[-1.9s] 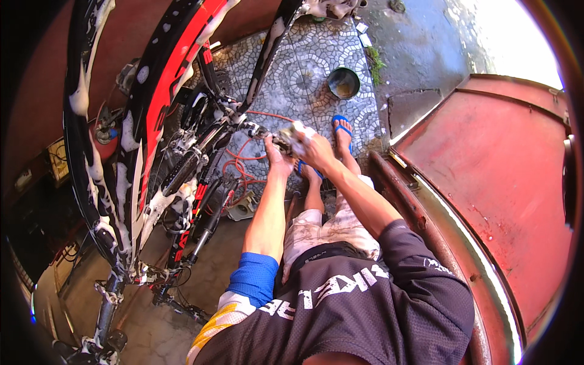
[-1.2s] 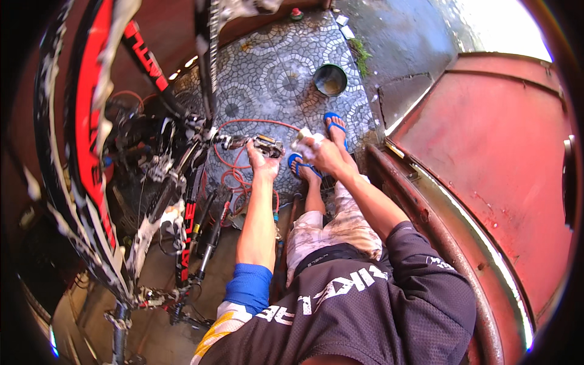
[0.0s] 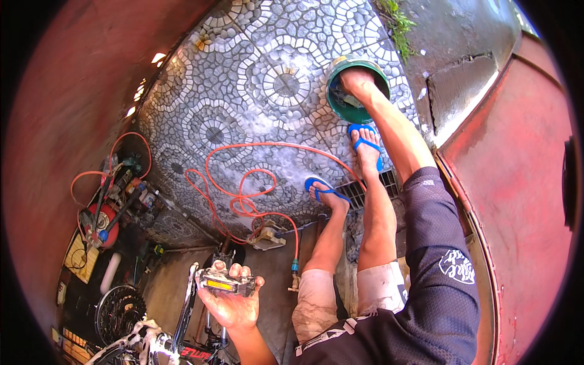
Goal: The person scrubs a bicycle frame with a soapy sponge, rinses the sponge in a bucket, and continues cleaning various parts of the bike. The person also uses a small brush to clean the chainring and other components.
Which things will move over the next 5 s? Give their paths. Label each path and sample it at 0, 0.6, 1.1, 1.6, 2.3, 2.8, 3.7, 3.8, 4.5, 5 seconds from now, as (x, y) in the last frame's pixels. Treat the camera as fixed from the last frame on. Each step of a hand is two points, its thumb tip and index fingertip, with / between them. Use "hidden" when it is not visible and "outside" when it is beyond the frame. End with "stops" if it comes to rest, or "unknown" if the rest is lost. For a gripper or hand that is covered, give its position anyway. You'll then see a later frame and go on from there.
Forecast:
small blue scrub brush: hidden (344, 92) (227, 260) (226, 257) (219, 287) (285, 305) (219, 302) (218, 300) (320, 292) (318, 278)
black bicycle pedal with crank arm: (227, 284) (237, 266) (242, 257) (240, 248) (242, 247) (257, 232) (245, 267) (240, 278) (252, 236) (257, 228)
left hand: (197, 284)/(219, 268) (200, 266)/(219, 249) (221, 257)/(234, 231) (221, 243)/(238, 221) (218, 236)/(234, 227) (221, 228)/(238, 218) (214, 263)/(230, 246) (200, 272)/(213, 252) (221, 230)/(230, 224) (238, 225)/(236, 208)
right hand: (341, 76)/(341, 73) (351, 97)/(357, 89) (235, 265)/(259, 242) (224, 256)/(240, 235) (230, 297)/(245, 283) (275, 314)/(286, 299) (238, 313)/(245, 303) (240, 310)/(247, 299) (313, 296)/(327, 280) (325, 282)/(324, 267)

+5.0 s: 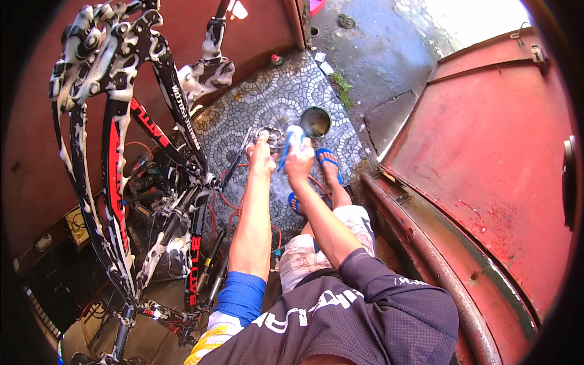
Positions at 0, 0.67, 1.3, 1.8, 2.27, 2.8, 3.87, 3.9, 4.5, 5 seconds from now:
small blue scrub brush: (290, 143) (297, 123) (264, 137) (261, 122) (266, 116) (251, 117) (259, 119) (254, 117) (278, 131) (308, 133)
left hand: (264, 130)/(262, 134) (257, 128)/(264, 124) (239, 137)/(266, 131) (236, 137)/(261, 120) (236, 125)/(262, 111) (237, 128)/(261, 110) (235, 131)/(260, 115) (235, 131)/(260, 114) (229, 134)/(253, 120) (227, 127)/(245, 121)
right hand: (292, 138)/(292, 141) (292, 127)/(297, 127) (265, 142)/(277, 138) (257, 132)/(271, 127) (266, 119)/(274, 112) (260, 124)/(269, 121) (254, 123)/(265, 115) (251, 123)/(261, 114) (271, 129)/(277, 128) (301, 133)/(309, 133)

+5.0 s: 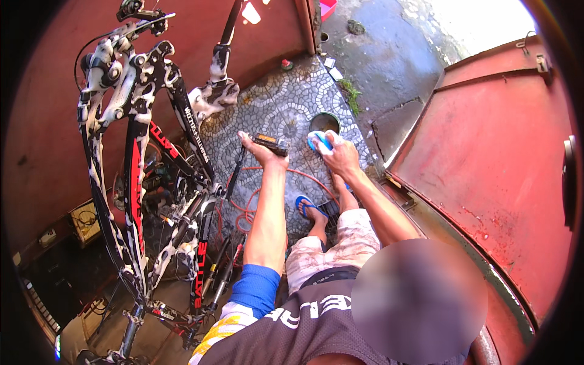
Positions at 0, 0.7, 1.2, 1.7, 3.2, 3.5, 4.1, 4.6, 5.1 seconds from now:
small blue scrub brush: (318, 141) (298, 157) (291, 141) (288, 153) (297, 140) (303, 129) (262, 138) (267, 126) (282, 135)
black bicycle pedal with crank arm: (270, 145) (275, 142) (276, 143) (281, 142) (281, 149) (281, 152) (270, 150) (276, 148) (278, 148)
left hand: (238, 133)/(256, 127) (241, 130)/(267, 127) (249, 129)/(271, 130) (258, 130)/(276, 134) (260, 149)/(273, 150) (262, 147)/(277, 139) (260, 147)/(267, 135) stops
right hand: (311, 141)/(319, 141) (295, 151)/(296, 145) (288, 150)/(292, 144) (287, 151)/(299, 146) (290, 145)/(291, 136) (293, 135)/(304, 122) (259, 144)/(267, 133) (263, 133)/(270, 124) (275, 139)/(283, 130)

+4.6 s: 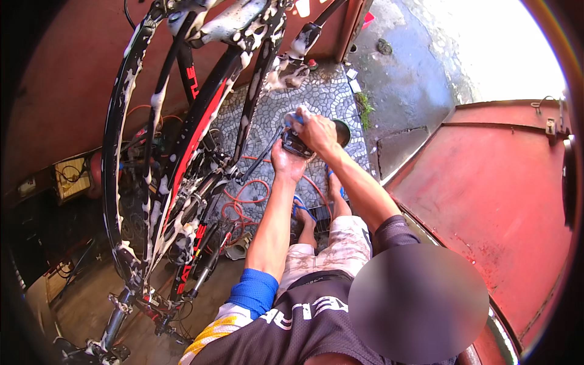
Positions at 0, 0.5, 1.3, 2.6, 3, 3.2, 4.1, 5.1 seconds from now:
yellow soapy sponge: hidden hidden hidden hidden (322, 139) (333, 140) (181, 316) (161, 303)
small blue scrub brush: (295, 120) (307, 132) (356, 152) hidden hidden hidden hidden hidden
black bicycle pedal with crank arm: (297, 143) (297, 144) (300, 145) (267, 151) (273, 142) (294, 197) stops
left hand: (281, 135)/(296, 122) (282, 137)/(294, 125) (237, 169)/(240, 170) (195, 189)/(206, 192) (199, 196)/(204, 189) (218, 168)/(218, 171) (175, 322)/(181, 321) (161, 302)/(162, 305)
right hand: (290, 126)/(298, 119) (301, 135)/(309, 127) (353, 156)/(357, 148) (327, 148)/(328, 149) (326, 147)/(327, 146) (340, 155)/(338, 150) (179, 257)/(163, 257) (156, 263)/(97, 252)

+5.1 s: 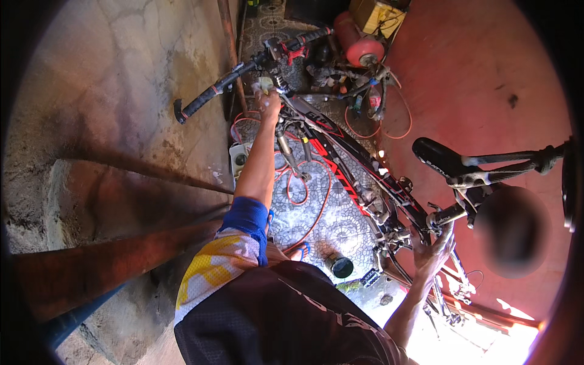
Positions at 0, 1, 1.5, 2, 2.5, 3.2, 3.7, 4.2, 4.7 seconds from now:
yellow soapy sponge: (265, 86) (279, 118) (315, 132) (287, 118) (305, 140) (289, 152) (297, 175) (272, 155) (280, 166)
left hand: (270, 89)/(259, 82) (287, 133)/(290, 120) (308, 135)/(308, 128) (296, 129)/(296, 121) (302, 144)/(303, 137) (295, 154)/(292, 151) (289, 168)/(288, 171) (271, 156)/(266, 149) (277, 168)/(278, 163)

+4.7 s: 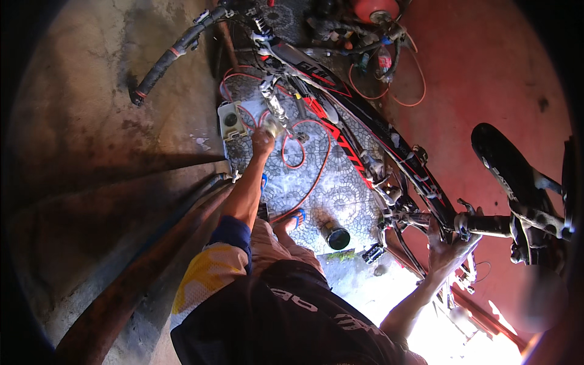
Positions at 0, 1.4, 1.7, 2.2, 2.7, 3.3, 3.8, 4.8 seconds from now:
yellow soapy sponge: (271, 127) (343, 157) (248, 27) (244, 5) (243, 44) (177, 33) (200, 59) (210, 40)
left hand: (267, 128)/(269, 123) (334, 156)/(326, 136) (255, 35)/(226, 9) (251, 24)/(256, 5) (240, 50)/(241, 39) (196, 52)/(190, 38) (186, 66)/(190, 61) (203, 47)/(199, 43)
right hand: (434, 219)/(475, 212) (414, 230)/(437, 226) (430, 218)/(440, 216) (437, 219)/(443, 218) (443, 217)/(448, 218) (442, 213)/(449, 212) (441, 212)/(447, 211) (437, 213)/(445, 209)

